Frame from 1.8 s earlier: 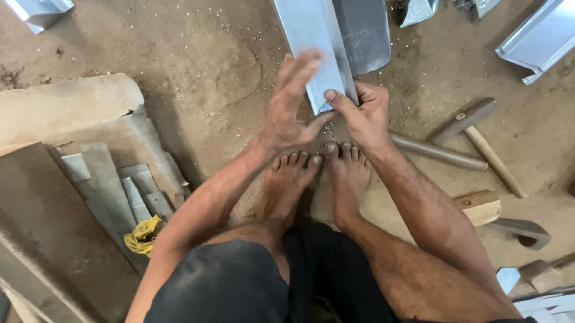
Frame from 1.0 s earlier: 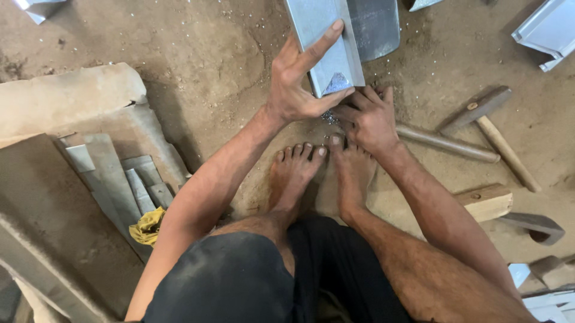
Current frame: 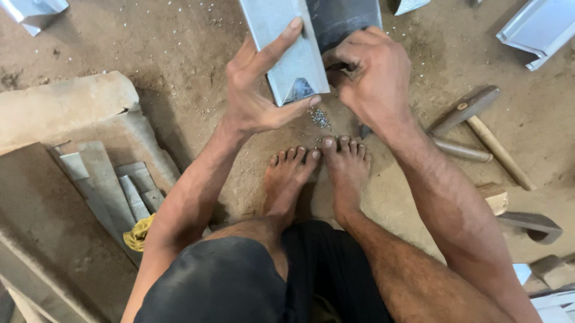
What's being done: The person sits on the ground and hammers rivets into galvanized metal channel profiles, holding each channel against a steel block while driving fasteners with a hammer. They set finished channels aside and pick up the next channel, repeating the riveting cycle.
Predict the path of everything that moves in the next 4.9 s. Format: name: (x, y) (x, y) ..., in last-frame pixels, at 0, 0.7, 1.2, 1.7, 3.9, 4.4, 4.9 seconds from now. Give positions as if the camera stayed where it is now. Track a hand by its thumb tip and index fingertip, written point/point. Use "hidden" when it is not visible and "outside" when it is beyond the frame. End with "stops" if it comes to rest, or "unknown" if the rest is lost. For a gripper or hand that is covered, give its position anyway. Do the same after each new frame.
galvanized metal channel: (284, 47) (306, 32) (306, 23) (314, 30) hidden (351, 5) (400, 22)
long-headed hammer with light wooden handle: (485, 135) (486, 132) (389, 115) (424, 151) (471, 125) stops
left hand: (314, 99)/(294, 26) (336, 85)/(323, 20) (334, 86)/(324, 24) (340, 86)/(327, 22) unknown
right hand: (338, 74)/(323, 59) (485, 169)/(509, 158) (409, 155)/(420, 149) (439, 149)/(430, 148) (352, 93)/(349, 87) (352, 67)/(390, 15) (391, 36)/(387, 32)

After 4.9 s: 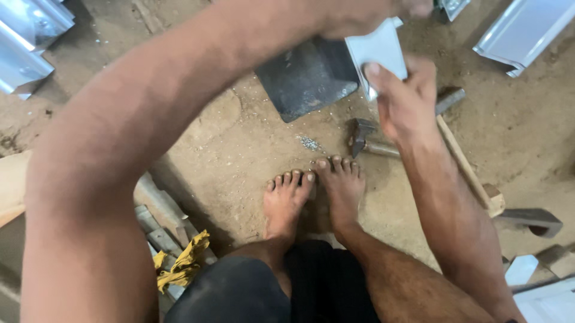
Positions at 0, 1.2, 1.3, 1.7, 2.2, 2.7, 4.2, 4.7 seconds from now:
galvanized metal channel: (376, 49) (341, 62) (343, 62) (343, 63) (345, 64) (333, 37) (291, 14) (284, 23)
long-headed hammer with light wooden handle: (456, 148) (443, 136) (449, 145) (398, 131) (444, 186) (443, 176) (481, 137) (481, 137)
small cross-peen hammer with dark handle: (382, 148) (382, 148) (382, 148) (382, 148) (382, 148) (382, 148) (387, 150) (349, 118)
left hand: (421, 5)/(384, 13) (340, 103)/(360, 28) (344, 98)/(349, 32) (338, 98)/(350, 33) (337, 97)/(356, 35) (334, 102)/(355, 33) (282, 52)/outside outside
right hand: (368, 65)/(364, 58) (444, 173)/(460, 171) (449, 188)/(463, 181) (414, 182)/(423, 177) (428, 189)/(438, 169) (407, 208)/(419, 200) (372, 153)/(383, 139) (337, 115)/(354, 72)

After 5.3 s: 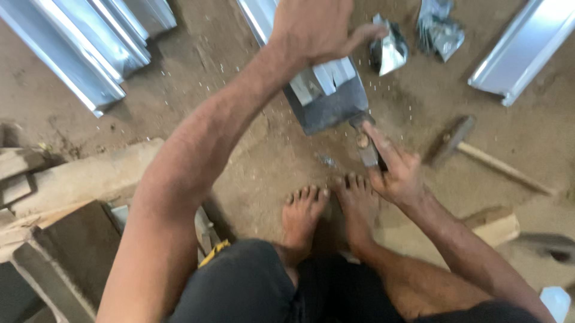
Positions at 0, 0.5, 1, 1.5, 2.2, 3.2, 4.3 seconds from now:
galvanized metal channel: (301, 49) (273, 14) outside outside (305, 40) outside (297, 41)
small cross-peen hammer with dark handle: (376, 154) (377, 200) (377, 200) (377, 200) (377, 200) hidden (387, 118)
left hand: (389, 32)/(341, 8) (367, 36)/(320, 25) outside (293, 54)/(312, 19) (329, 130)/(360, 87) (340, 156)/(335, 110) (325, 114)/(323, 95)
right hand: (367, 158)/(368, 126) (434, 72)/(450, 65) (389, 149)/(405, 126) (391, 154)/(408, 135) (372, 137)/(389, 111) (321, 177)/(371, 107) (382, 114)/(400, 119)

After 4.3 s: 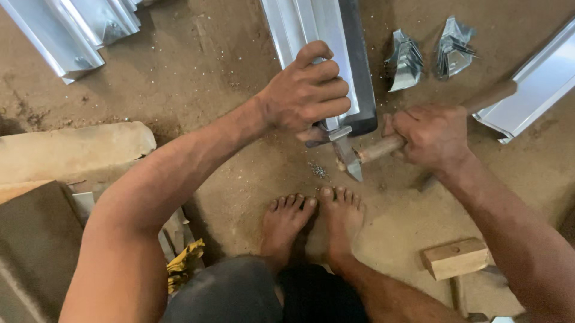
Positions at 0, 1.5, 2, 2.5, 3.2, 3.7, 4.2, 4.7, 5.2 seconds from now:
galvanized metal channel: (310, 40) (313, 103) (314, 104) (296, 104) (300, 99) (306, 92) (307, 88) (310, 85) (315, 84)
long-headed hammer with light wooden handle: (469, 191) (469, 191) (469, 191) (469, 191) (457, 185) (392, 195) (392, 182) (373, 165) (547, 250)
small cross-peen hammer with dark handle: (391, 144) (392, 220) stops
small triangular metal corner bracket: hidden (330, 143) (331, 143) (315, 147) (320, 145) (327, 136) (326, 135) (329, 132) (333, 130)
left hand: (326, 124)/(327, 105) (338, 149)/(328, 106) (338, 149)/(328, 107) (323, 152)/(313, 110) (327, 151)/(319, 110) (334, 141)/(328, 105) (338, 142)/(331, 104) (338, 139)/(330, 102) (339, 136)/(331, 99)
right hand: (382, 134)/(399, 142) (341, 162)/(348, 153) (339, 180)/(335, 173) (345, 152)/(348, 149) (457, 199)/(476, 198) (396, 211)/(406, 202) (402, 209)/(409, 194) (397, 200)/(408, 192) (343, 199)/(354, 192)

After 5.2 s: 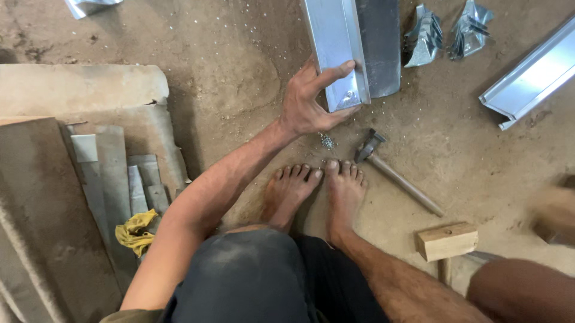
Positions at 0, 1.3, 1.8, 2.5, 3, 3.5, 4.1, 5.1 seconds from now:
galvanized metal channel: (336, 49) (367, 54) (374, 46) (370, 75) (370, 72) (376, 81) (378, 79) (381, 59)
long-headed hammer with light wooden handle: (555, 208) (438, 171) (438, 171) (438, 171) (438, 171) (420, 175) (435, 176) hidden
left hand: (352, 108)/(352, 64) (334, 63)/(329, 24) unknown
right hand: (349, 173)/(360, 167) (372, 123)/(376, 115) (365, 85)/(399, 49) (366, 95)/(363, 84) (366, 96)/(370, 83) (424, 215)/(439, 214) (422, 202)/(431, 200) (331, 179)/(331, 170)

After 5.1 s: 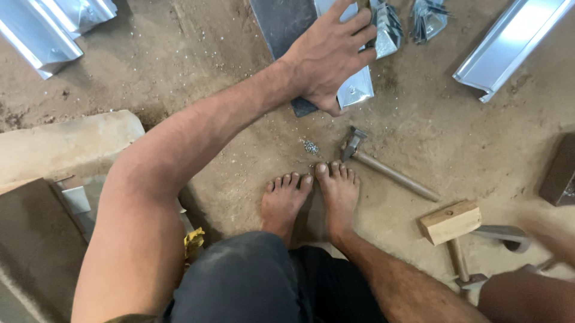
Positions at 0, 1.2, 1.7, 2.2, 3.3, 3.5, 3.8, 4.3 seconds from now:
galvanized metal channel: (346, 58) outside (301, 28) (304, 6) outside outside stops
galvanized metal channel: (509, 47) (509, 47) (509, 47) (509, 47) (509, 47) (472, 84) (511, 91) outside
small cross-peen hammer with dark handle: (385, 170) (392, 149) (370, 138) (375, 146) (364, 153) (364, 153) (364, 153) hidden
left hand: (337, 109)/(360, 49) (366, 13)/outside (392, 7)/outside outside outside outside outside (333, 139)/(356, 96)
right hand: (326, 178)/(325, 170) (381, 152)/(391, 134) (356, 118)/(348, 123) (370, 156)/(378, 139) (324, 164)/(331, 150) (325, 165)/(330, 149) (349, 156)/(353, 136) (338, 162)/(334, 149)

